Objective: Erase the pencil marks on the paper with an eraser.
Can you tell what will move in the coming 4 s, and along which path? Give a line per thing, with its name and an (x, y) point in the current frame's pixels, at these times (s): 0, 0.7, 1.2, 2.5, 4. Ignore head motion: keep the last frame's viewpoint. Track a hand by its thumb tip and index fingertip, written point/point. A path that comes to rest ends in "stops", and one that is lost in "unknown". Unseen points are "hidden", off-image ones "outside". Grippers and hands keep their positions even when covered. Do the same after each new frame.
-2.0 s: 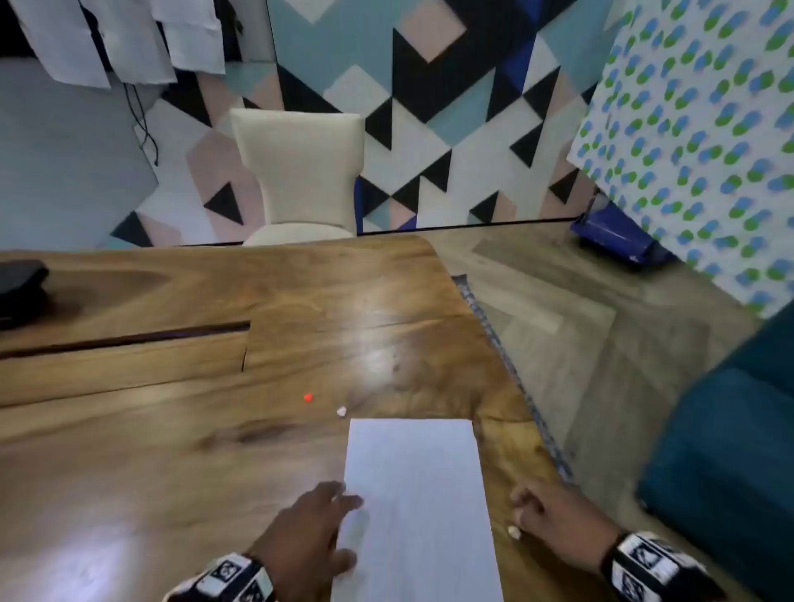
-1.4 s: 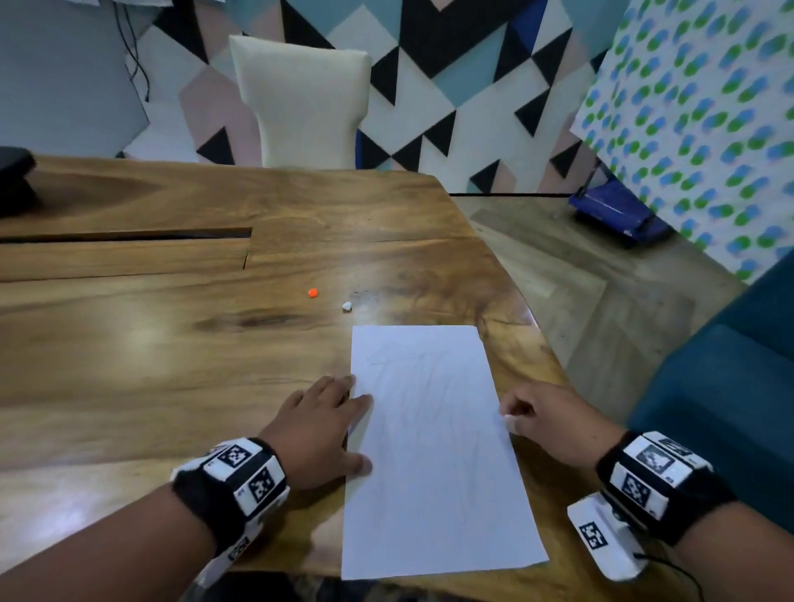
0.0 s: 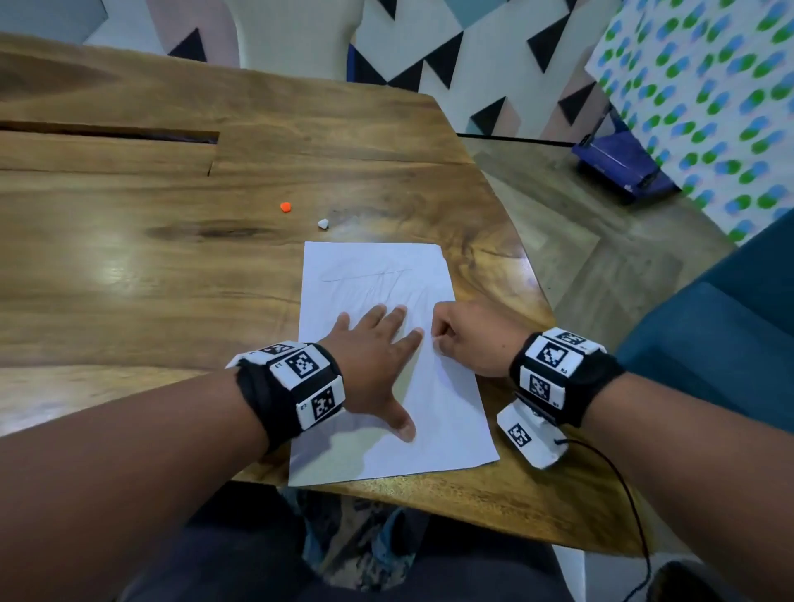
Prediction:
left hand: (412, 435)/(416, 324) (411, 436)/(417, 326) (402, 461)/(417, 347) (401, 464)/(416, 347) (408, 460)/(409, 344)
right hand: (439, 338)/(439, 339) (426, 405)/(427, 405) (440, 355)/(442, 357) (435, 400)/(440, 400) (434, 348)/(435, 348)

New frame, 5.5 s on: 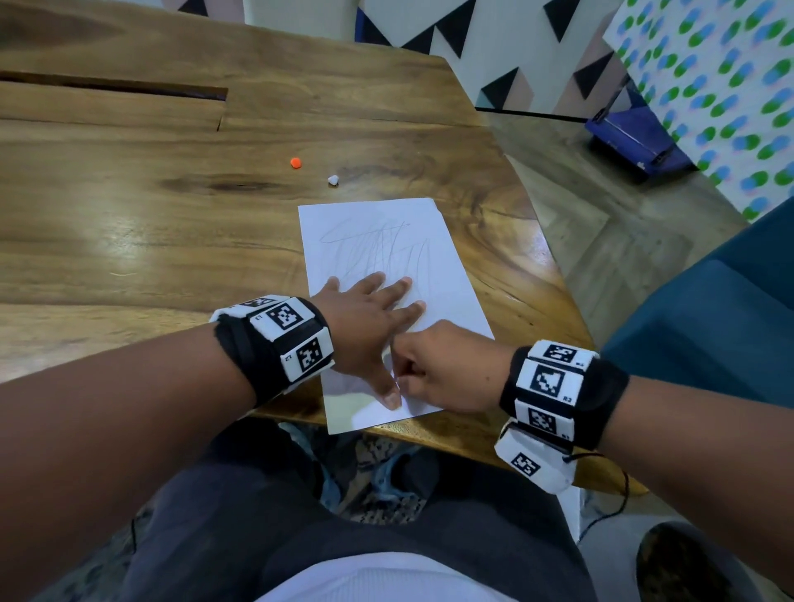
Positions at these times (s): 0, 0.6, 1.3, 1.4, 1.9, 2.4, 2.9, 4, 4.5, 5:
white paper sheet with pencil marks: (397, 302) (396, 302) (397, 301) (397, 301) (389, 337) (383, 338) stops
left hand: (398, 404)/(419, 299) (386, 415)/(413, 309) (387, 416)/(404, 302) (387, 416)/(404, 301) (420, 370)/(406, 333) (410, 389)/(409, 284) stops
right hand: (400, 375)/(403, 374) (402, 382)/(404, 381) (416, 342)/(419, 343) (432, 310)/(435, 311) (428, 348)/(430, 348) (439, 323)/(440, 325) (444, 330)/(443, 333) (416, 351)/(418, 352) (406, 353)/(405, 352) (417, 329)/(419, 331)

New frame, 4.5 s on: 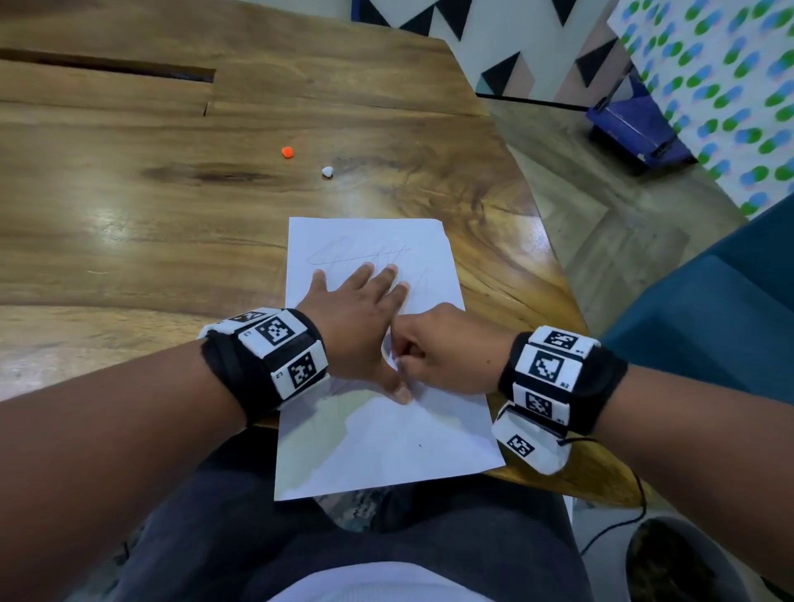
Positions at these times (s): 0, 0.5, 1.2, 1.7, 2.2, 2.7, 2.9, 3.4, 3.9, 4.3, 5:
white paper sheet with pencil marks: (378, 344) (378, 343) (379, 344) (397, 342) stops
left hand: (411, 397)/(401, 281) (411, 396)/(402, 280) (401, 354)/(404, 291) (399, 348)/(398, 266) (387, 352)/(400, 253) (386, 352)/(403, 254) (386, 351)/(401, 253) stops
right hand: (403, 359)/(402, 358) (415, 333)/(416, 336) (416, 322)/(416, 324) (435, 263)/(435, 266) (426, 263)/(425, 268) (418, 277)/(418, 280) (421, 253)/(421, 258) (414, 253)/(420, 261) (413, 275)/(414, 280) (404, 332)/(403, 334) (438, 283)/(439, 286)

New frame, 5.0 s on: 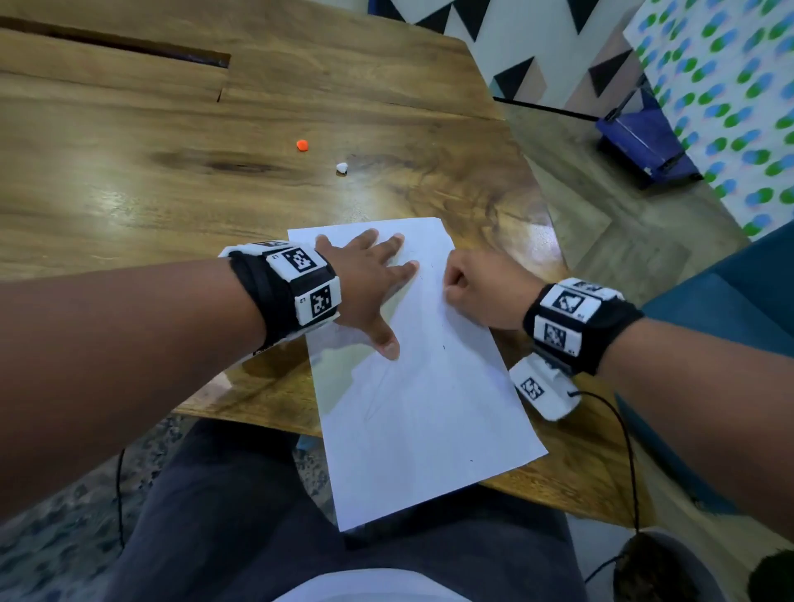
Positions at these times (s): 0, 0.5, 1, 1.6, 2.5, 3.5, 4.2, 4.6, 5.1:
white paper sheet with pencil marks: (401, 350) (401, 350) (402, 346) (400, 340) (400, 341) (412, 329) stops
left hand: (396, 356)/(411, 262) (398, 362)/(408, 284) (375, 398)/(417, 288) (368, 393)/(415, 286) (367, 395)/(424, 297) (377, 401)/(395, 298) (370, 414)/(396, 299) stops
right hand: (451, 289)/(451, 292) (416, 358)/(417, 358) (444, 325)/(445, 329) (446, 312)/(449, 315) (437, 361)/(438, 364) (426, 355)/(430, 357) (407, 359)/(407, 360) (405, 366)/(405, 365) (408, 386)/(410, 385)

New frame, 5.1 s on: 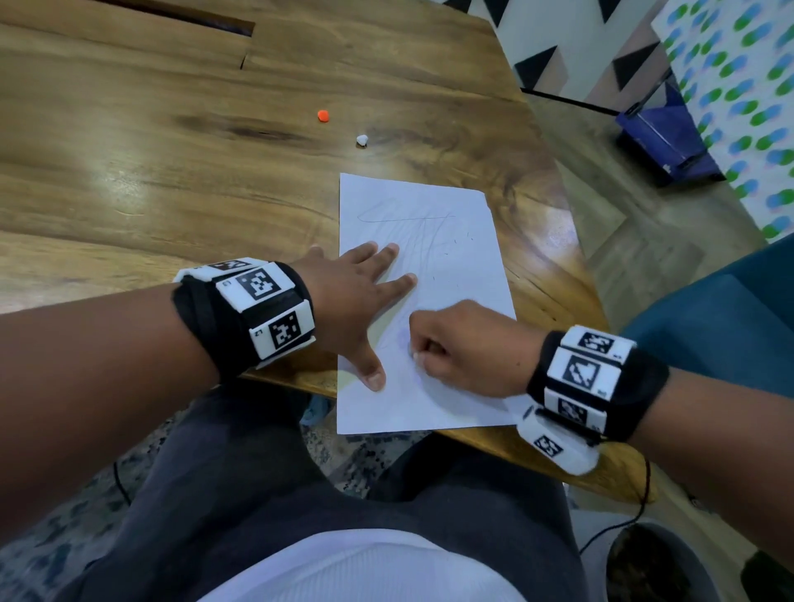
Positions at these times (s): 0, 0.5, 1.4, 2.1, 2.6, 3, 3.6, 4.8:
white paper sheet with pencil marks: (426, 299) (426, 300) (416, 262) (417, 269) (417, 269) (425, 279) stops
small white eraser: hidden hidden (465, 342) (475, 332) (472, 325) hidden hidden hidden
left hand: (378, 384)/(409, 270) (379, 383)/(409, 269) (390, 364)/(402, 255) (387, 367)/(403, 254) (391, 362)/(396, 254) (389, 374)/(403, 258) (386, 377)/(402, 259) (385, 379)/(400, 261)
right hand: (421, 353)/(422, 353) (430, 362)/(433, 363) (472, 346)/(473, 347) (480, 335)/(483, 337) (475, 325)/(476, 326) (438, 277)/(437, 278) (429, 277)/(430, 280) (417, 297)/(420, 298)

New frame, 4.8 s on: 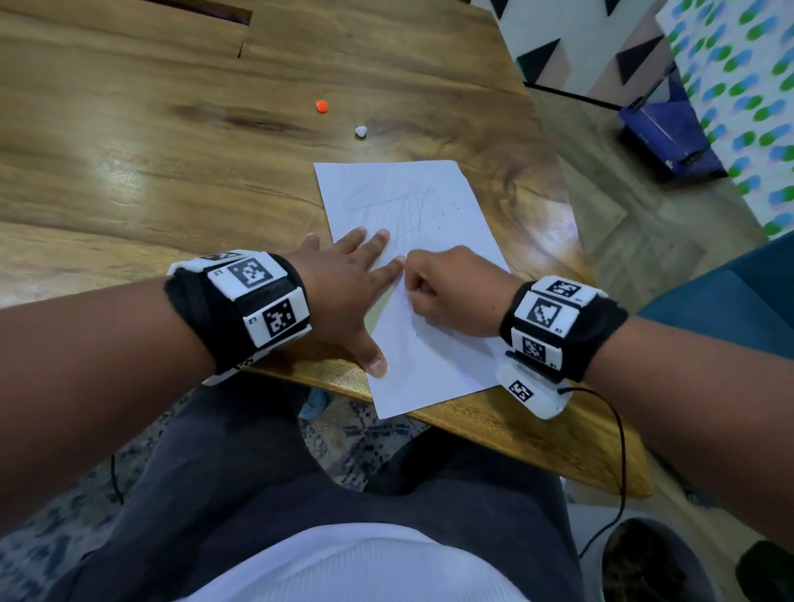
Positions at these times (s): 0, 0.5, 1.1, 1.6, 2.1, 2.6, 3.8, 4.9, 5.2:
white paper sheet with pencil marks: (423, 269) (424, 271) (425, 271) (438, 277) stops
left hand: (382, 372)/(398, 253) (382, 371)/(398, 254) (384, 371)/(399, 252) (379, 364)/(371, 248) (379, 366)/(367, 247) (380, 366)/(366, 245) (379, 367)/(374, 248) (377, 369)/(391, 258) (377, 370)/(391, 259)
right hand: (415, 290)/(418, 291) (418, 298)/(419, 299) (430, 277)/(434, 279) (418, 295)/(412, 294) (398, 266)/(394, 267) (385, 245)/(387, 247) (403, 268)/(400, 268) (411, 283)/(411, 282) (399, 325)/(397, 321)

